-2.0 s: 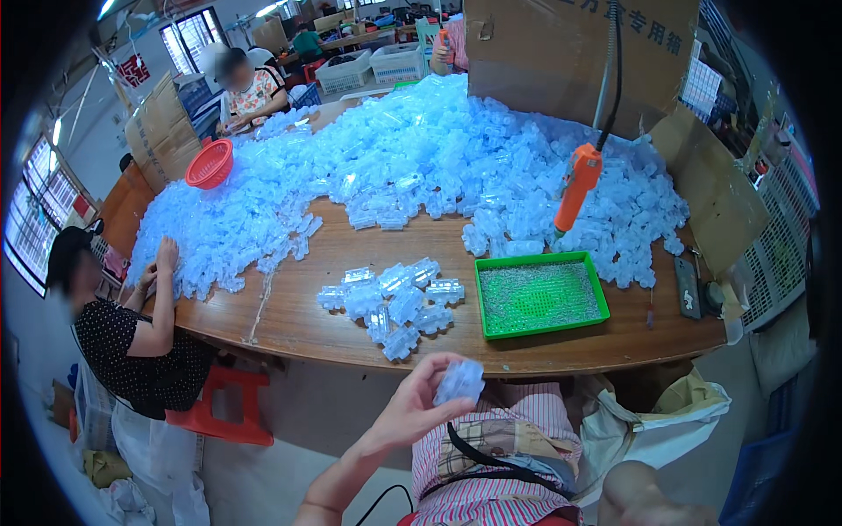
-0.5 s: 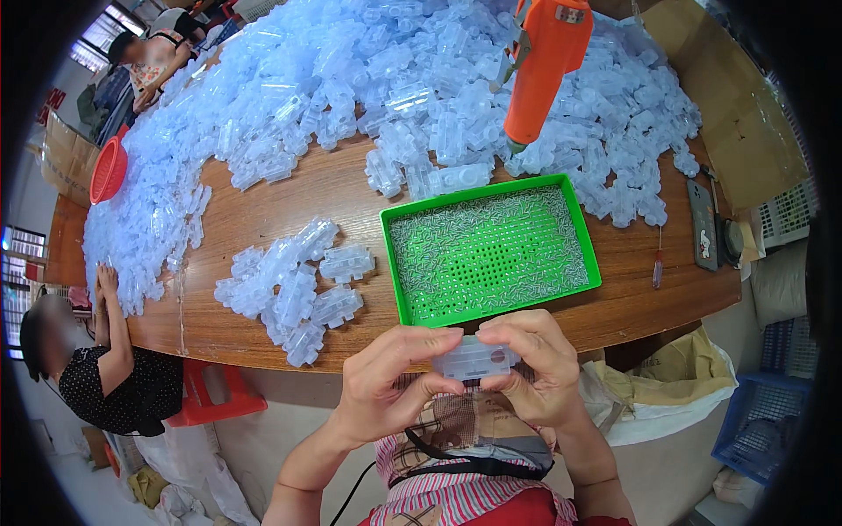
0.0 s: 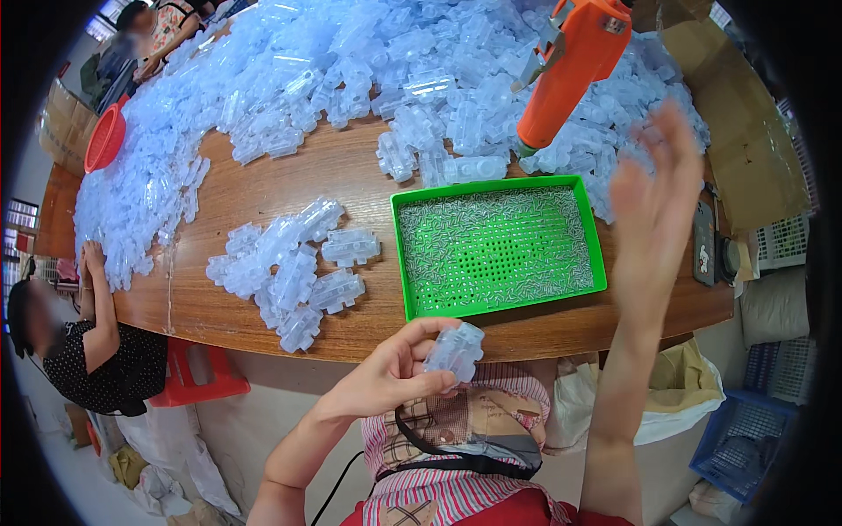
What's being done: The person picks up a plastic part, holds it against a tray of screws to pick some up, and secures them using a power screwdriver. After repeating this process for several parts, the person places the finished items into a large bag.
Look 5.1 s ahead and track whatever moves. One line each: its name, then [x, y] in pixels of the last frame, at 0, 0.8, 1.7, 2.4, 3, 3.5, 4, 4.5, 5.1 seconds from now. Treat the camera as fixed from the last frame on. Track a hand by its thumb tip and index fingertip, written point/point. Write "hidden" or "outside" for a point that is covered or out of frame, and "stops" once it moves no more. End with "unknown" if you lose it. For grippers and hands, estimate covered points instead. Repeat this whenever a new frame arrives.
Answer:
orange power screwdriver: [574, 68] [620, 225] [623, 247] [577, 255] [569, 262] [594, 358] [577, 360] [588, 339] [590, 241]
translucent plastic part: [454, 354] [456, 362] [473, 341] [466, 354] [467, 355] [468, 352] [469, 350] [466, 347] [461, 356]
left hand: [454, 382]/[460, 336] [464, 375]/[473, 347] [486, 356]/[478, 313] [474, 364]/[477, 345] [480, 362]/[478, 341] [476, 358]/[480, 341] [479, 358]/[479, 337] [473, 356]/[475, 335] [460, 363]/[455, 338]
right hand: [596, 179]/[646, 118] [658, 229]/[531, 213] [665, 261]/[543, 218] [594, 264]/[492, 234] [587, 288]/[486, 239] [601, 486]/[507, 334] [564, 459]/[480, 328] [619, 434]/[483, 308] [608, 251]/[502, 229]

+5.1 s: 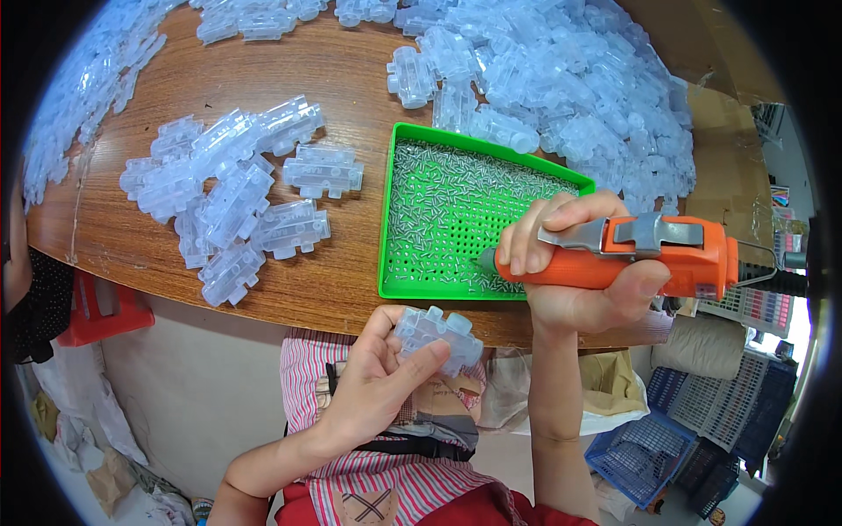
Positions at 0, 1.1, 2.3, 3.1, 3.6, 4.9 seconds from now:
orange power screwdriver: [625, 255] [634, 369] [627, 269] [652, 320] [668, 294] [655, 394]
translucent plastic part: [438, 338] [444, 318] [441, 334] [451, 324] [470, 328] [456, 319]
left hand: [439, 349]/[430, 314] [454, 324]/[433, 299] [445, 345]/[443, 323] [458, 340]/[458, 306] [472, 351]/[463, 270] [464, 330]/[460, 311]
right hand: [678, 286]/[560, 214] [679, 506]/[594, 365] [684, 332]/[568, 222] [718, 394]/[636, 259] [737, 368]/[641, 233] [690, 513]/[645, 363]

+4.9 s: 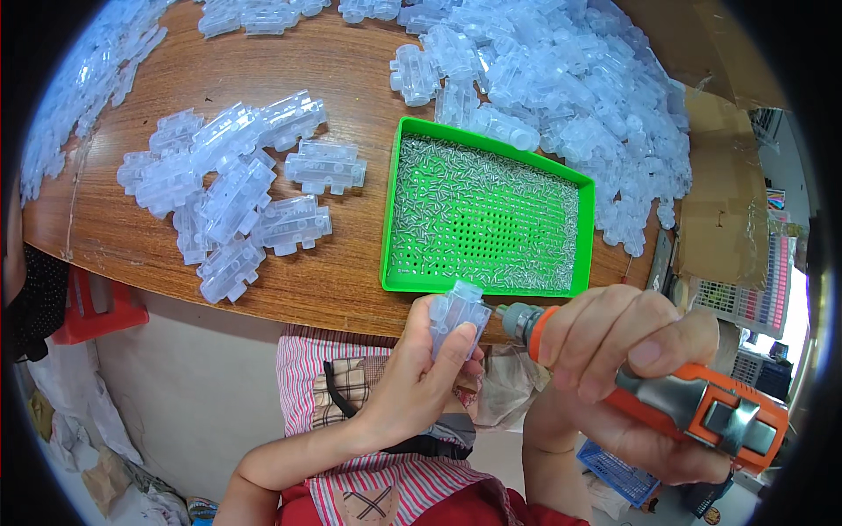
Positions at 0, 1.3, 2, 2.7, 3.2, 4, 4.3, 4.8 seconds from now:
orange power screwdriver: [658, 389] [659, 208] [671, 60] stops
translucent plastic part: [458, 317] [462, 336] [509, 331] [513, 362] [498, 378] [537, 351] [539, 352] [583, 371]
left hand: [466, 328]/[462, 309] [467, 369]/[472, 312] [491, 360]/[506, 294] [484, 358]/[503, 317] [484, 339]/[502, 323] [479, 348]/[517, 317] [487, 343]/[522, 316] [526, 408]/[557, 389]
right hand: [695, 502]/[651, 357] [699, 225]/[649, 149] [522, 363]/[562, 317] [530, 399]/[544, 339] [504, 417]/[506, 338] [547, 390]/[573, 308] [532, 393]/[575, 319] [581, 382]/[605, 366]

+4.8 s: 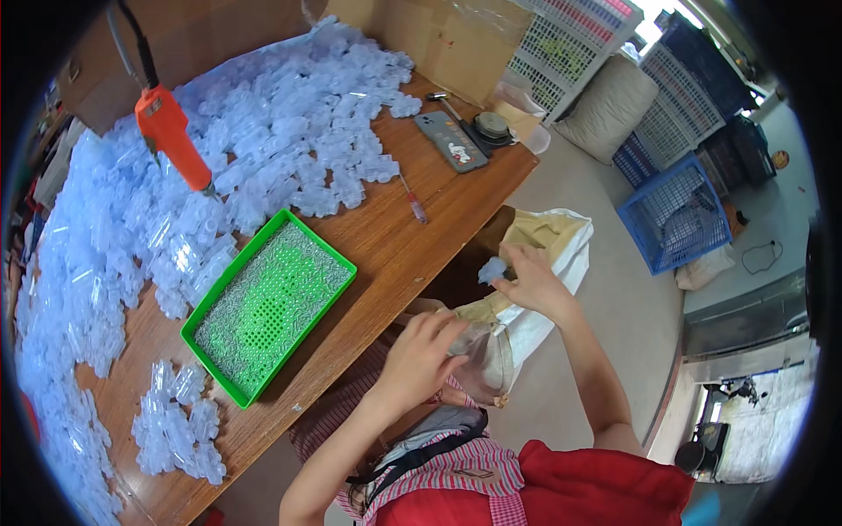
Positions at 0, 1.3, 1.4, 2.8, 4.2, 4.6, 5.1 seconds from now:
translucent plastic part: [183, 432] [183, 432] [183, 432] [183, 432] [260, 420] [319, 380] [299, 393]
translucent plastic part: [209, 420] [209, 420] [209, 420] [209, 420] [209, 420] [213, 419] [247, 421]
left hand: [462, 357]/[462, 320] [470, 342]/[452, 325] [466, 316]/[447, 303] unknown
right hand: [500, 279]/[504, 244] [581, 228]/[592, 223] [583, 215]/[595, 208] unknown

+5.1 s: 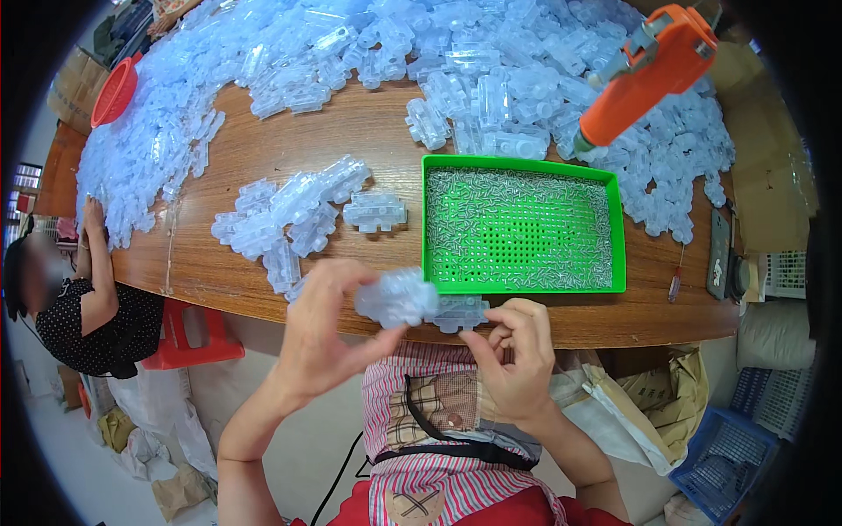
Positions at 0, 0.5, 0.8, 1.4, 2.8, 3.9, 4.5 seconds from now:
translucent plastic part: [396, 299] [520, 320] [523, 309] [537, 308] stops
translucent plastic part: [308, 293] [308, 293] [308, 293] [449, 352] [444, 312] stops
translucent plastic part: [375, 210] [375, 210] [375, 210] [375, 210] [622, 319] hidden [622, 302]
left hand: [393, 326]/[375, 279] [371, 339]/[345, 284] [313, 328]/[278, 288] [419, 373]/[416, 328] [475, 368]/[493, 293] unknown
right hand: [472, 338]/[492, 310] [536, 330]/[547, 307] [534, 322]/[556, 302] [476, 373]/[489, 316] [632, 317]/[640, 309] [533, 238]/[555, 197] [474, 217]/[488, 180]

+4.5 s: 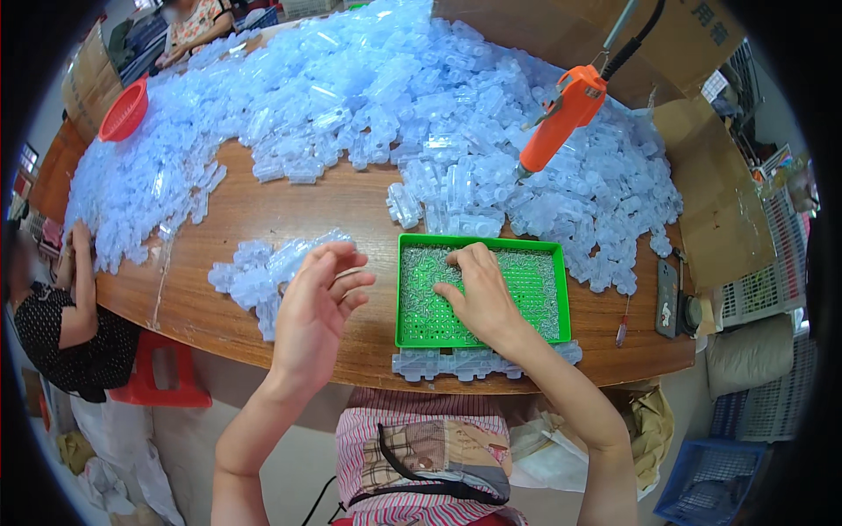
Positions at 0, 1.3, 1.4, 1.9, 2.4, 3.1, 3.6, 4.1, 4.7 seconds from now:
handful of small screws: hidden [433, 303] [447, 312] [483, 328] [496, 325] [507, 344] [516, 369] [517, 392] [533, 384]
left hand: [319, 256]/[343, 245] [417, 261]/[450, 248] [429, 266]/[471, 252] [473, 280]/[517, 266] [484, 278]/[524, 262] [505, 300]/[541, 289] [514, 330]/[548, 326] [519, 358]/[547, 356] [532, 342]/[567, 344]
right hand: [441, 287]/[454, 256] [482, 299]/[476, 288] [483, 315]/[480, 301] [505, 325]/[510, 315] [515, 322]/[521, 312] [560, 329]/[561, 324] [590, 360]/[591, 358] [577, 360]/[581, 354] [545, 392]/[554, 378]

